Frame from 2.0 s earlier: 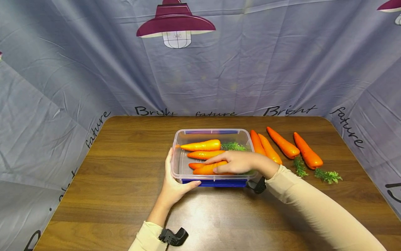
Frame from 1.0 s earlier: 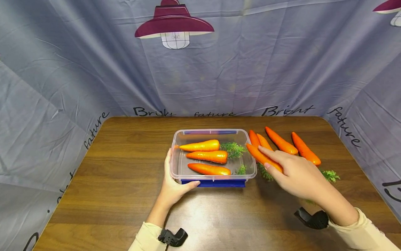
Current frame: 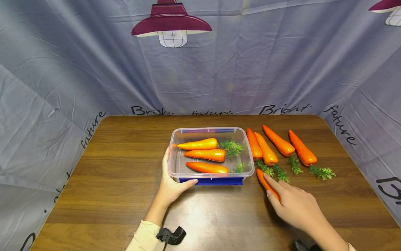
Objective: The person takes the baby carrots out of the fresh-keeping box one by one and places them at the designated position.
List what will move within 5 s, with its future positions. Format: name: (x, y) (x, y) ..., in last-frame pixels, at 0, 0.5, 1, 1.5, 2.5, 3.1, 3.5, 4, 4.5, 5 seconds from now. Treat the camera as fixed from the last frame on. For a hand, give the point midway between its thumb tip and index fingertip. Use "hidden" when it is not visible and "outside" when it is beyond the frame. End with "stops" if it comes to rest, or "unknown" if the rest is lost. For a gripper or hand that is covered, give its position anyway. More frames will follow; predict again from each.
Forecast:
orange carrot with green top: (209, 168) (209, 168) (209, 168) (209, 168) (202, 168) (203, 168) (207, 158) (212, 149) (253, 156) (292, 184)
right hand: (268, 183) (266, 182) (267, 177) (235, 153) (207, 167) (207, 165) (211, 152) (213, 150) (253, 154) (291, 180)

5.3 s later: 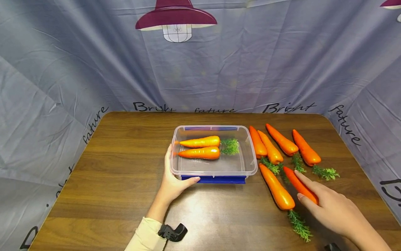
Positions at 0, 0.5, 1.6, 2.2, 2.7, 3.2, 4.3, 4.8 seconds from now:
orange carrot with green top: (301, 187) (307, 199) (293, 186) (291, 185) (292, 190) stops
right hand: (298, 184) (304, 194) (291, 181) (292, 180) (284, 160) (226, 135) (197, 156) (201, 162)

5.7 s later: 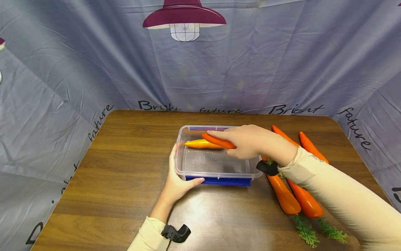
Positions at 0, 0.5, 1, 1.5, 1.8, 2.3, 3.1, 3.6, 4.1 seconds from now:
orange carrot with green top: (222, 142) (276, 152) (318, 174) (321, 183) (321, 187) (320, 189) (325, 193) stops
right hand: (221, 142) (272, 150) (313, 171) (315, 179) (315, 179) (312, 178) (299, 149) (231, 131) (204, 140)

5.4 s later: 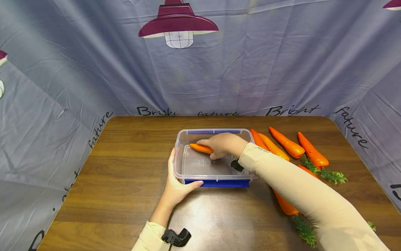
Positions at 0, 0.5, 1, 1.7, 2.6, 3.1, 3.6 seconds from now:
yellow-orange carrot with green top: (206, 149) (216, 142) (254, 137) (334, 169) (336, 187) stops
right hand: (207, 151) (215, 143) (252, 138) (330, 166) (332, 178) stops

